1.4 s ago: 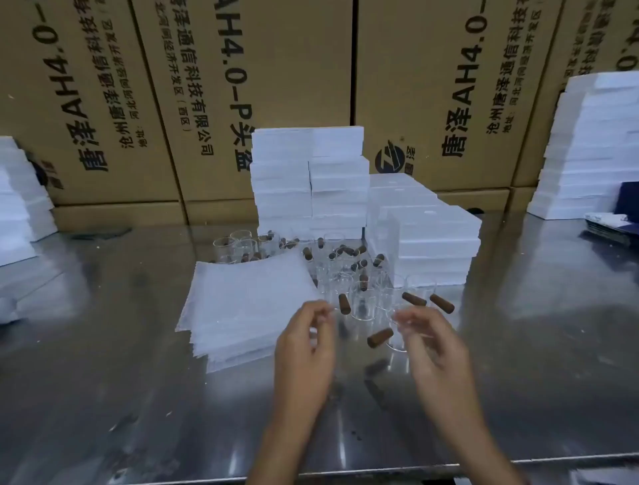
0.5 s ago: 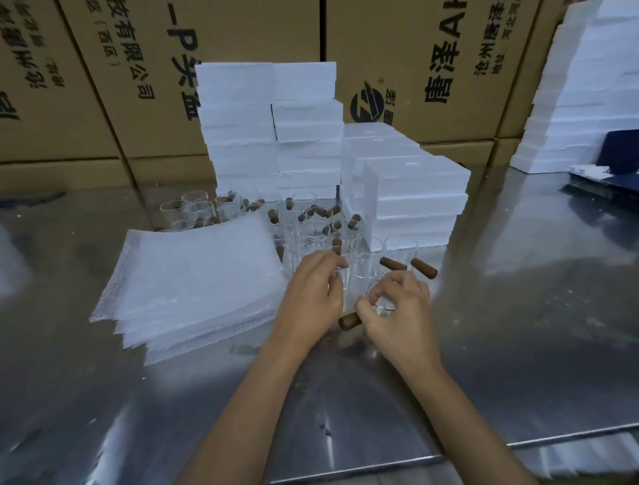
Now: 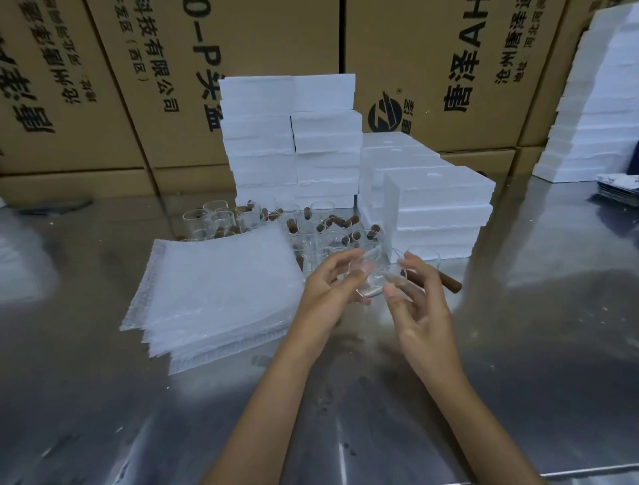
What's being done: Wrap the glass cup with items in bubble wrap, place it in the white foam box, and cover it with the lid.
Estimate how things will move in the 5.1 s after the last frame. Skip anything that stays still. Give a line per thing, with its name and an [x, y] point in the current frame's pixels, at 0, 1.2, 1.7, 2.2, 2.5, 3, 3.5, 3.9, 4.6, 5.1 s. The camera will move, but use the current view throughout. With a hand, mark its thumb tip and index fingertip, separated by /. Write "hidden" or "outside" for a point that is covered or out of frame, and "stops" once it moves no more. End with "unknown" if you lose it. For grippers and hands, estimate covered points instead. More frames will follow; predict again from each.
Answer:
glass cup with wooden handle: [372, 275] [349, 212] [317, 221] [336, 219] [348, 206] [347, 207] [320, 201] [298, 234] [337, 264] [361, 325]
bubble wrap bag: [220, 282] [250, 269] [257, 239] [295, 179] [352, 199] [344, 206] [346, 241] [336, 257] [366, 249] [361, 309]
left hand: [368, 264]/[365, 249] [246, 229]/[255, 215] [278, 231]/[284, 210] [312, 240]/[324, 233] [326, 249]/[332, 230] [269, 222]/[282, 200] [306, 251]/[301, 199] [318, 234]/[301, 213] [349, 278]/[333, 249] [366, 323]/[362, 286]
right hand: [384, 287]/[394, 264] [346, 230]/[335, 241] [320, 247]/[320, 257] [340, 241]/[329, 256] [353, 235]/[345, 233] [333, 257]/[328, 250] [340, 271]/[336, 270] [354, 283]/[345, 277] [397, 233]/[388, 227] [373, 291]/[382, 284]

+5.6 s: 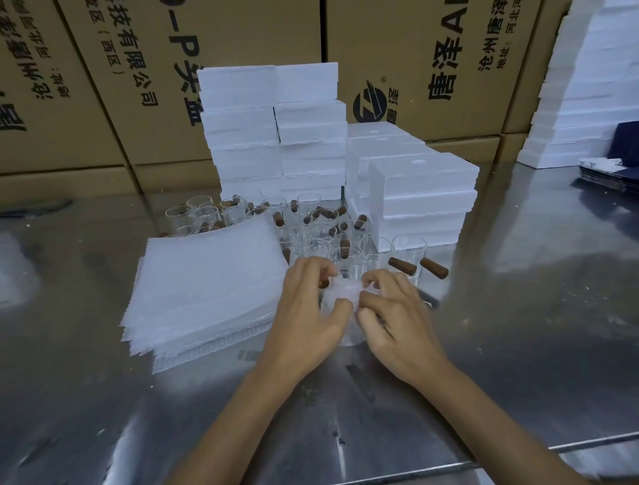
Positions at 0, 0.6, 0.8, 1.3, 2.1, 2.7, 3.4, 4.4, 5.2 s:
glass cup with wooden handle: [345, 312] [346, 314] [342, 319] [352, 313] [352, 313] [350, 314] [342, 192] hidden hidden
bubble wrap bag: [345, 308] [346, 314] [343, 320] [357, 313] [357, 313] [353, 314] [344, 192] hidden hidden
white foam box lid: [422, 174] [422, 174] [422, 174] [422, 174] [378, 179] [342, 213] [294, 163] [350, 189] [340, 216]
white foam box base: [422, 203] [422, 203] [422, 203] [422, 203] [378, 216] [347, 246] stops
left hand: [342, 296]/[341, 281] [342, 270]/[347, 286] [343, 278]/[343, 292] [347, 230]/[359, 237] [334, 196]/[317, 167] [311, 227]/[303, 195] [284, 201]/[257, 184] [333, 210]/[307, 179] [326, 234]/[304, 202]
right hand: [363, 308]/[361, 323] [362, 307]/[355, 309] [361, 305]/[360, 311] [394, 258]/[392, 241] [430, 209]/[434, 182] [369, 328]/[368, 302] [367, 185]/[363, 184] [408, 198]/[400, 162] [377, 201]/[379, 191]

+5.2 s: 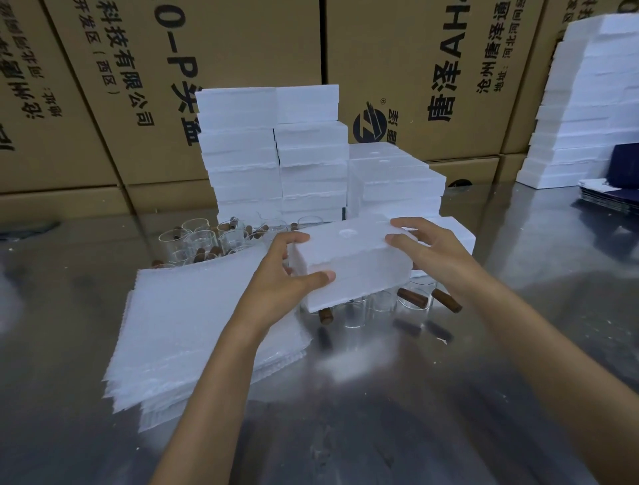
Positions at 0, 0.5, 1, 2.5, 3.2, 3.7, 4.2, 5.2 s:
white foam box lid: [349, 250] [346, 214] [151, 186] [89, 239] [95, 238] stops
white foam box base: [353, 283] [347, 252] [163, 218] [80, 264] [99, 262] stops
white foam box lid: [455, 233] [455, 233] [455, 233] [455, 233] [430, 233] [463, 204] [423, 308] [370, 253]
white foam box base: [430, 265] [430, 265] [430, 265] [430, 265] [427, 262] [452, 237] [416, 356] [387, 338]
left hand: [335, 269]/[310, 233] [317, 215]/[298, 190] [99, 191]/[85, 179] [130, 238]/[118, 221] [389, 231]/[376, 236] [413, 206]/[389, 205] [366, 297]/[338, 299] [321, 231]/[302, 225]
right hand: [387, 231]/[388, 220] [380, 208]/[393, 183] [267, 218]/[298, 186] [292, 243]/[292, 227] [458, 237]/[470, 251] [488, 212]/[495, 220] [454, 287]/[450, 301] [414, 243]/[419, 233]

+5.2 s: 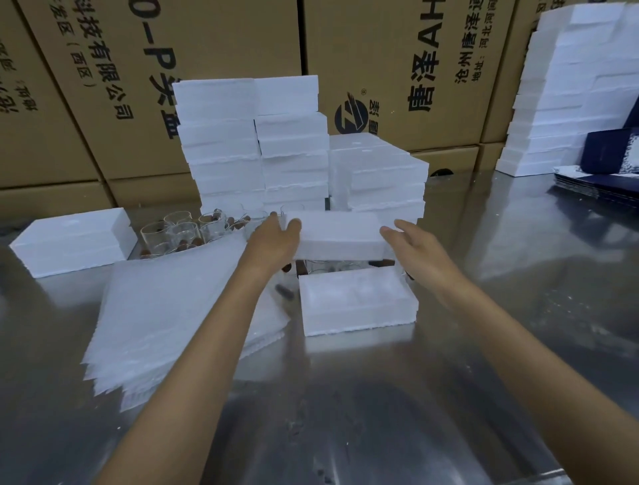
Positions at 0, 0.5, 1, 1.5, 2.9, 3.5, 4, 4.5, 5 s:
glass cup with wooden handle: hidden [401, 258] [390, 218] [265, 231] [279, 244] [292, 253] [333, 333] [338, 339] [335, 333]
bubble wrap bag: [180, 305] [180, 305] [197, 300] [203, 280] [328, 264] [324, 222] [338, 302] [343, 336] [339, 331]
left hand: [296, 218]/[279, 214] [322, 256]/[330, 238] [233, 260]/[219, 263] [219, 243]/[223, 251] [287, 220]/[275, 201] [292, 228]/[303, 222] [346, 351]/[320, 310] [326, 316]/[318, 333] [344, 352]/[332, 349]
right hand: [385, 227]/[392, 218] [409, 260]/[407, 268] [411, 239]/[400, 241] [286, 253]/[282, 263] [318, 274]/[309, 263] [337, 285]/[337, 283] [355, 310]/[358, 302] [359, 331]/[343, 314] [366, 328]/[356, 306]

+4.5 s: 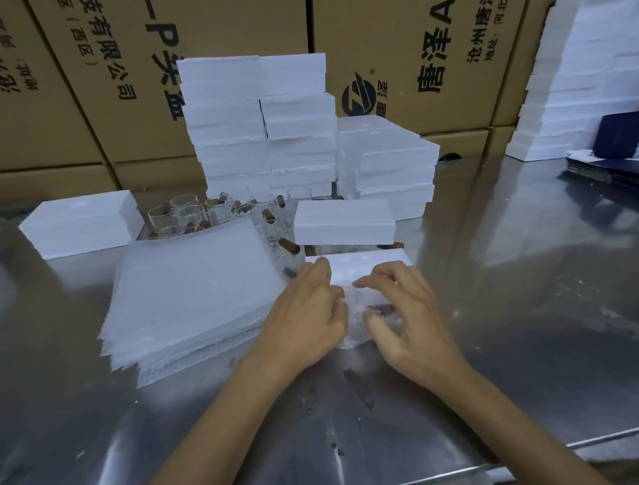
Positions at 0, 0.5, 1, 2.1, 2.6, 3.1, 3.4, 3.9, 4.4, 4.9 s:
glass cup with wooden handle: [349, 318] [346, 313] [350, 240] [355, 275] hidden hidden hidden hidden hidden hidden
bubble wrap bag: [354, 315] [351, 310] [355, 238] [359, 275] hidden hidden hidden hidden hidden hidden
white foam box lid: [343, 221] [343, 221] [343, 221] [364, 233] [361, 258] [374, 217] [295, 171] [64, 197] [46, 237] [74, 243]
white foam box base: [357, 270] [357, 270] [357, 270] [357, 270] [357, 270] [375, 258] [294, 213] [82, 229] [68, 259] [95, 266]
left hand: [337, 296]/[329, 312] [356, 331]/[342, 329] [361, 260]/[347, 250] [318, 218]/[306, 209] [324, 249]/[309, 240] [325, 212]/[297, 187] [272, 178]/[230, 193] [50, 181]/[14, 232] [27, 218]/outside [77, 222]/[22, 256]
right hand: [370, 311]/[354, 294] [377, 308]/[367, 286] [404, 246]/[394, 236] [411, 216]/[418, 210] [398, 242]/[408, 249] [422, 215]/[416, 221] [343, 172]/[348, 185] [297, 208]/[297, 213] [309, 224]/[301, 224] [308, 226]/[301, 228]

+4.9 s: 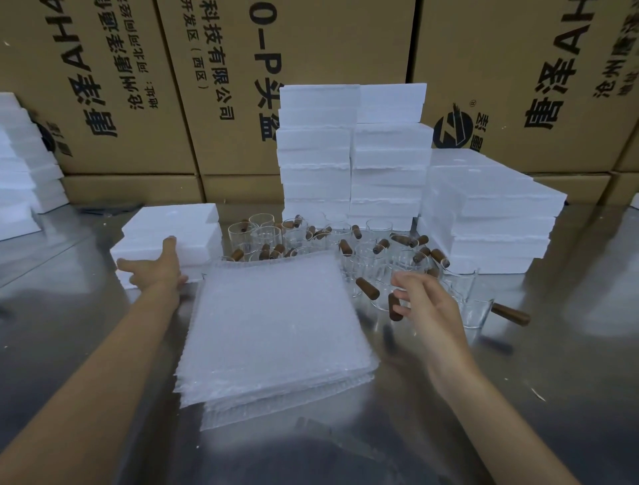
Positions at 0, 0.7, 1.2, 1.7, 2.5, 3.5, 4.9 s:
white foam box lid: [162, 250] [169, 235] stops
white foam box base: [175, 274] [170, 260] stops
glass cup with wooden handle: [471, 303] [471, 303] [471, 303] [471, 303] [471, 303] [471, 303] [448, 290]
bubble wrap bag: [275, 320] [275, 320] [275, 320] [275, 320] [275, 320] [277, 324] [407, 273]
white foam box lid: [507, 197] [507, 197] [505, 193] [545, 198] [526, 350] [587, 316] [630, 342]
white foam box base: [502, 226] [502, 226] [498, 225] [513, 240] [466, 387] stops
left hand: [169, 233]/[119, 258] [302, 199]/[298, 201] [460, 229]/[451, 219] [467, 230]/[461, 203] [458, 346]/[453, 331] [320, 279]/[310, 278] [439, 290]/[457, 293]
right hand: [402, 275]/[393, 275] [470, 258]/[466, 255] [554, 228]/[557, 206] [621, 242]/[608, 226] [617, 347]/[610, 395] [588, 310]/[590, 316] [448, 296]/[439, 302]

